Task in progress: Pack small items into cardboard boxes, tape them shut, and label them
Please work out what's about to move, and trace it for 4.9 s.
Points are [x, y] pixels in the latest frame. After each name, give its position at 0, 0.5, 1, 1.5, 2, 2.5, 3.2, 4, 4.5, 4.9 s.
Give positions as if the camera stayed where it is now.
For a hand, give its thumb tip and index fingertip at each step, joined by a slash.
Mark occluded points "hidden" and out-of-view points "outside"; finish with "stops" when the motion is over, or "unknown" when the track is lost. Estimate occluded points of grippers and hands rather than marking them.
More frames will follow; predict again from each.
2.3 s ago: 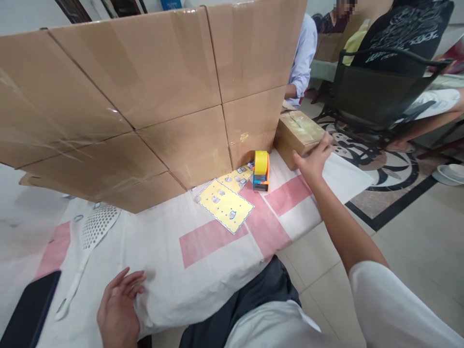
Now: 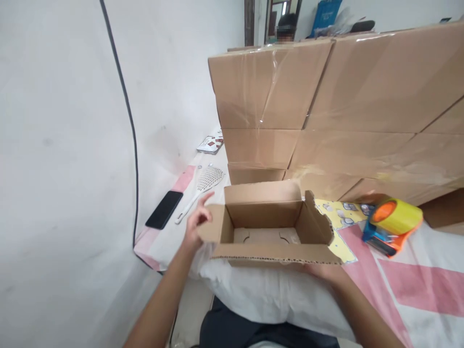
long cardboard box with flaps: [268, 228] [264, 227] [259, 226] [242, 253] [253, 241] [254, 237] [260, 240] [253, 229] [250, 217] [250, 217]
white printed packet: [210, 144] [218, 163] [228, 187] [242, 220] [249, 251] hidden hidden hidden hidden hidden
orange and blue tape dispenser with yellow roll: [390, 226] [390, 226] [390, 226] [390, 226] [390, 226] [390, 226] [390, 226] [390, 226] [371, 227] [354, 226]

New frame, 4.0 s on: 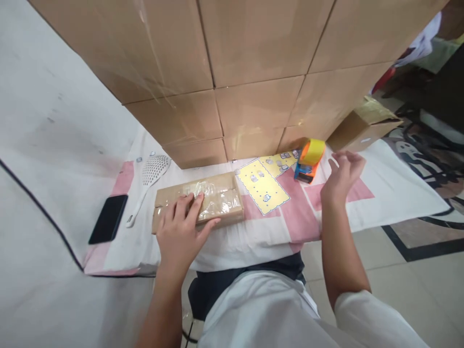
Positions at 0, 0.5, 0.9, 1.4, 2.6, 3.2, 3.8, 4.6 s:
long cardboard box with flaps: [199, 202] [195, 192] stops
orange and blue tape dispenser with yellow roll: [310, 160] [295, 166] [284, 169] [287, 168] [294, 166] [300, 169] stops
left hand: [216, 217]/[205, 193] [259, 217]/[257, 195] [284, 183]/[281, 185] [291, 185]/[290, 186] [292, 185]/[278, 181] [299, 193]/[280, 191] [297, 195]/[282, 191] [295, 187]/[288, 192]
right hand: [335, 158]/[335, 154] [300, 152]/[293, 156] [289, 161]/[282, 166] [297, 155]/[288, 165] [296, 153]/[294, 157] [308, 147]/[299, 159] [333, 141]/[304, 152] [331, 142]/[303, 152]

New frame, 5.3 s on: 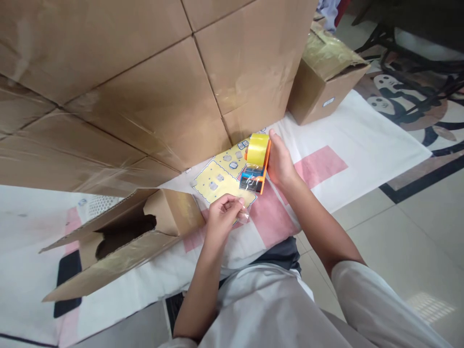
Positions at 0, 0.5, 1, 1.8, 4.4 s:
orange and blue tape dispenser with yellow roll: [256, 163] [243, 163] [250, 160] [251, 161] hidden
strip of clear tape: hidden hidden hidden [227, 198] [238, 194]
left hand: [247, 198]/[242, 206] [233, 187]/[231, 192] [235, 189]/[231, 196] [223, 194]/[221, 201] [239, 184]/[239, 188]
right hand: [278, 122]/[249, 139] [257, 139]/[239, 155] [258, 150]/[249, 154] [254, 159]/[250, 161] unknown

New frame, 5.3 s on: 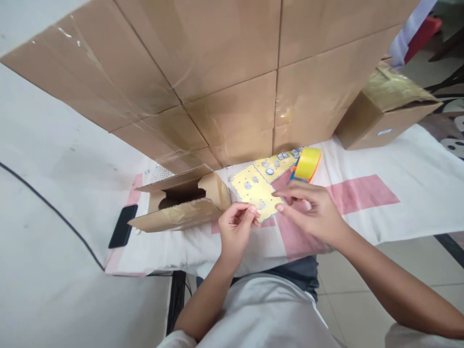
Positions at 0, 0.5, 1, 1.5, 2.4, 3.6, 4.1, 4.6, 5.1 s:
strip of clear tape: [265, 208] [223, 245] [190, 203] [158, 188] [184, 193] stops
left hand: [255, 206]/[254, 212] [220, 237]/[223, 237] [174, 229]/[173, 218] [184, 219]/[175, 218] [189, 218]/[172, 205] [188, 217]/[185, 206] [187, 219]/[188, 207] [186, 219]/[187, 211] [187, 232]/[188, 237]
right hand: [278, 202]/[277, 200] [217, 238]/[228, 248] [166, 200]/[188, 203] [132, 182]/[156, 189] [180, 185]/[186, 190] [183, 192]/[188, 188] [179, 192]/[196, 183] [206, 163]/[213, 173] [270, 173]/[269, 171]

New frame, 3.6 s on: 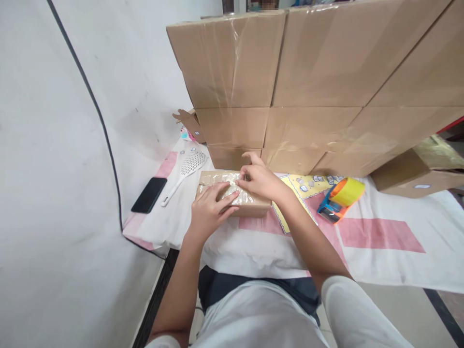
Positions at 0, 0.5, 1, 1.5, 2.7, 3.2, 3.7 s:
small label sticker: hidden hidden hidden hidden [301, 207] [299, 205] [288, 214]
left hand: [236, 205]/[237, 194] [235, 206]/[240, 196] [234, 206]/[239, 199] [228, 219]/[233, 223] [290, 211]/[300, 209] [288, 214]/[296, 214] [284, 216]/[283, 211]
right hand: [237, 181]/[241, 179] [233, 180]/[245, 177] [266, 163]/[264, 173] [306, 191]/[304, 188] [303, 201]/[302, 203] [305, 199]/[300, 197] [301, 196]/[295, 193]

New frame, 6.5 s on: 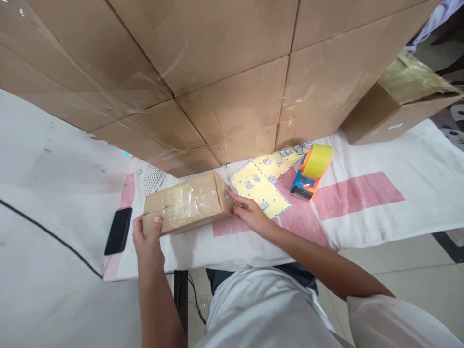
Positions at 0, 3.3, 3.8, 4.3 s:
long cardboard box with flaps: [187, 203] [264, 195] [462, 180] [429, 139]
right hand: [234, 209]/[224, 192] [282, 254]/[329, 188] [431, 207]/outside [405, 167]/outside

